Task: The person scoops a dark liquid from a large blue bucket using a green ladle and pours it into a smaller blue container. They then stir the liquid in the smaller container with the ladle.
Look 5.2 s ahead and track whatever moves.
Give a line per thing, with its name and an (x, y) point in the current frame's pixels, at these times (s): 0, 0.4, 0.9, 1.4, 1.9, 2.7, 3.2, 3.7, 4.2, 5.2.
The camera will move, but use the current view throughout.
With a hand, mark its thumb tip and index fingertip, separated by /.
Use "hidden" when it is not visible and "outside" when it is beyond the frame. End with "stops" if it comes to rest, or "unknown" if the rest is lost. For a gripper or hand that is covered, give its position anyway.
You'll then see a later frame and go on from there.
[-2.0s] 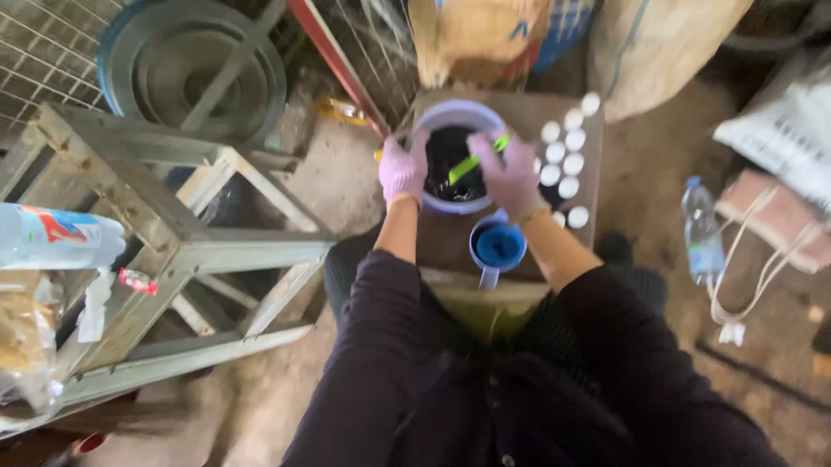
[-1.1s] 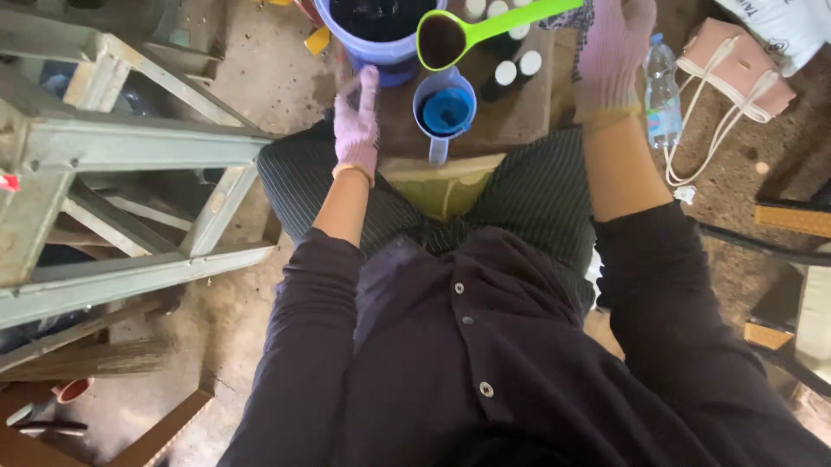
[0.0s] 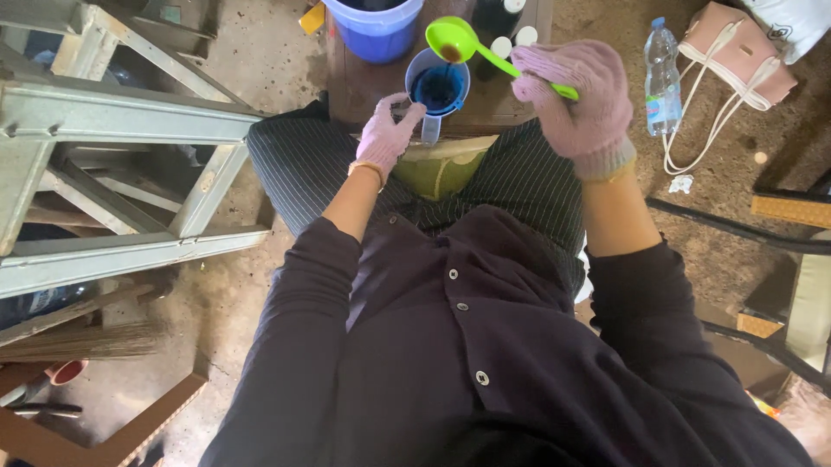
green plastic ladle: (493, 58) (508, 41) outside outside outside outside outside outside stops
left hand: (421, 105)/(409, 100) (393, 81)/(376, 72) (322, 27)/(322, 25) outside outside outside outside outside outside outside
right hand: (523, 75)/(517, 63) (543, 69)/(549, 65) outside outside outside outside outside outside outside outside

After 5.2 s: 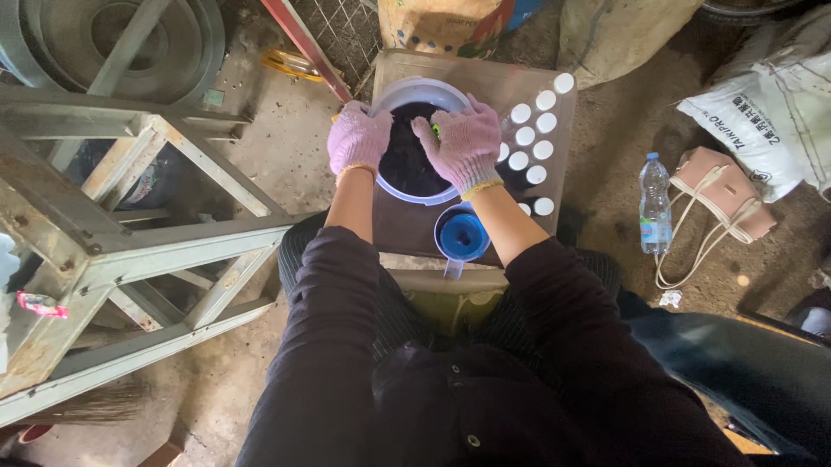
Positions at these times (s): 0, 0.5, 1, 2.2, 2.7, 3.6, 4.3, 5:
green plastic ladle: (434, 130) (436, 129) (431, 145) (424, 144) (423, 141) hidden (426, 140) (429, 139)
right hand: (416, 121)/(435, 124) (415, 117)/(433, 121) (411, 123)/(432, 126) (407, 127)/(429, 139) (403, 130)/(418, 136) (407, 126)/(432, 140) (404, 128)/(412, 134) (400, 130)/(411, 134)

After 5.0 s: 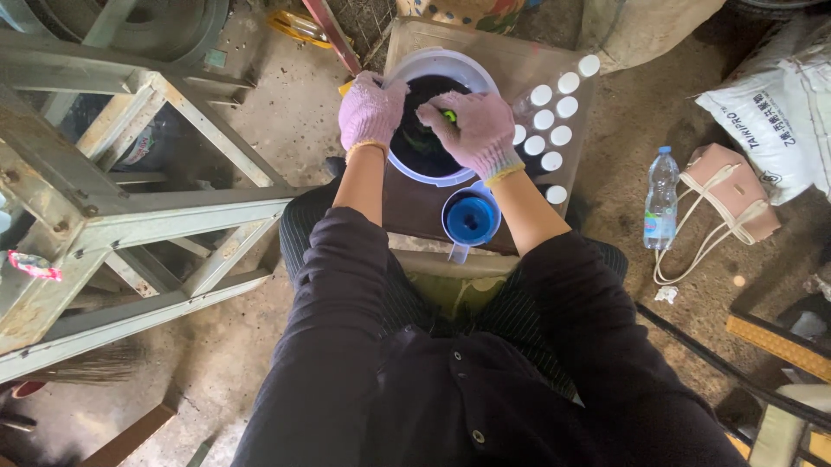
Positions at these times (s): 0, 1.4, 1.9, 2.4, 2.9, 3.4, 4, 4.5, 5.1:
right hand: (417, 106)/(427, 110) (418, 119)/(439, 114) (419, 123)/(433, 116) (422, 110)/(436, 117) (426, 115)/(435, 109) (458, 75)/(454, 80) (423, 98)/(444, 116) (413, 110)/(425, 113) (427, 115)/(434, 115)

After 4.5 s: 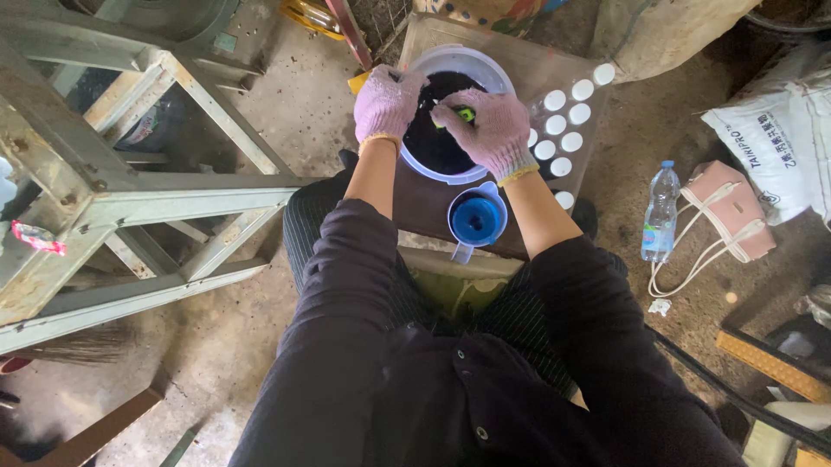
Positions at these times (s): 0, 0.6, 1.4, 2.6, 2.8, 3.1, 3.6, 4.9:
green plastic ladle: (464, 115) (458, 124) (456, 110) (511, 134) (546, 138) (570, 174) (555, 242) (529, 270)
left hand: (422, 81)/(412, 87) (420, 80)/(411, 86) (421, 81)/(409, 84) (428, 75)/(403, 75) (422, 66)/(390, 55) (415, 97)/(396, 84) (406, 195)/(404, 186) (468, 248)/(469, 234)
right hand: (432, 107)/(442, 111) (444, 113)/(451, 113) (447, 90)/(454, 100) (614, 118)/(617, 96) (658, 124)/(693, 110) (635, 146)/(721, 152) (656, 230)/(639, 219) (552, 281)/(545, 294)

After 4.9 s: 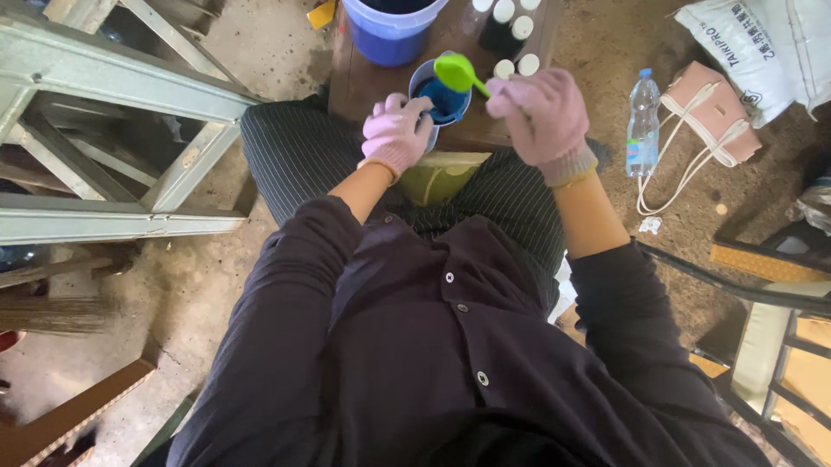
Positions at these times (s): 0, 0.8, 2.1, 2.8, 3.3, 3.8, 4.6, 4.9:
green plastic ladle: (479, 86) (494, 81) (512, 62) (518, 80) (461, 88) (455, 78) (487, 76) (506, 63)
small blue funnel: (445, 101) (451, 103) (450, 97) (403, 81) (374, 77) (378, 80) (376, 69) (376, 69)
left hand: (428, 119)/(429, 106) (448, 122)/(437, 115) (445, 110)/(444, 103) (388, 102)/(391, 92) (371, 106)/(364, 100) (389, 113)/(380, 93) (429, 101)/(414, 121) (440, 105)/(429, 126)
right hand: (504, 90)/(500, 116) (524, 81)/(513, 74) (569, 60)/(556, 47) (574, 54)/(557, 55) (477, 72)/(480, 71) (465, 63)/(462, 79) (526, 59)/(514, 64) (557, 44)/(549, 50)

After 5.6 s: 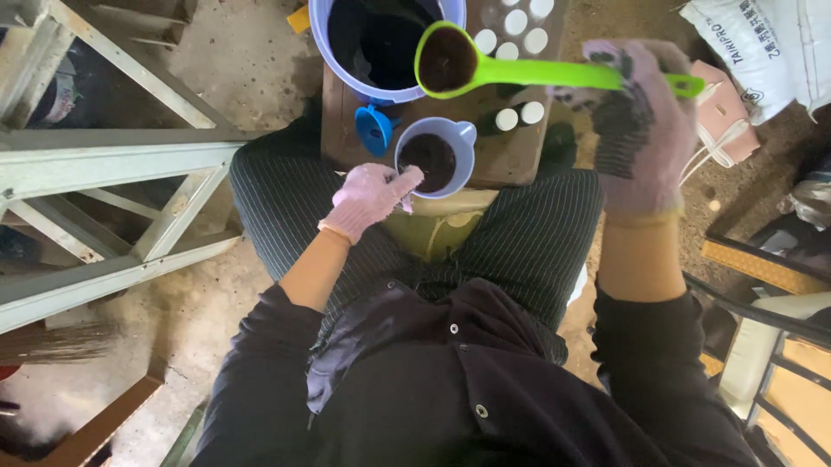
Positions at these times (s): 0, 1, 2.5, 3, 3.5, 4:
green plastic ladle: (539, 74) (512, 88) (502, 68) (495, 50) (533, 164) (525, 338)
translucent blue measuring cup: (434, 157) (402, 169) (358, 160) (358, 146) (402, 194) (450, 326)
left hand: (421, 171)/(398, 206) (381, 158)/(366, 215) (325, 144)/(337, 215) (327, 135)/(337, 207) (366, 178)/(365, 249) (409, 320)/(391, 352)
right hand: (632, 52)/(656, 58) (582, 103)/(569, 83) (639, 69)/(620, 50) (542, 44)/(541, 30) (574, 141)/(569, 129) (551, 329)/(532, 312)

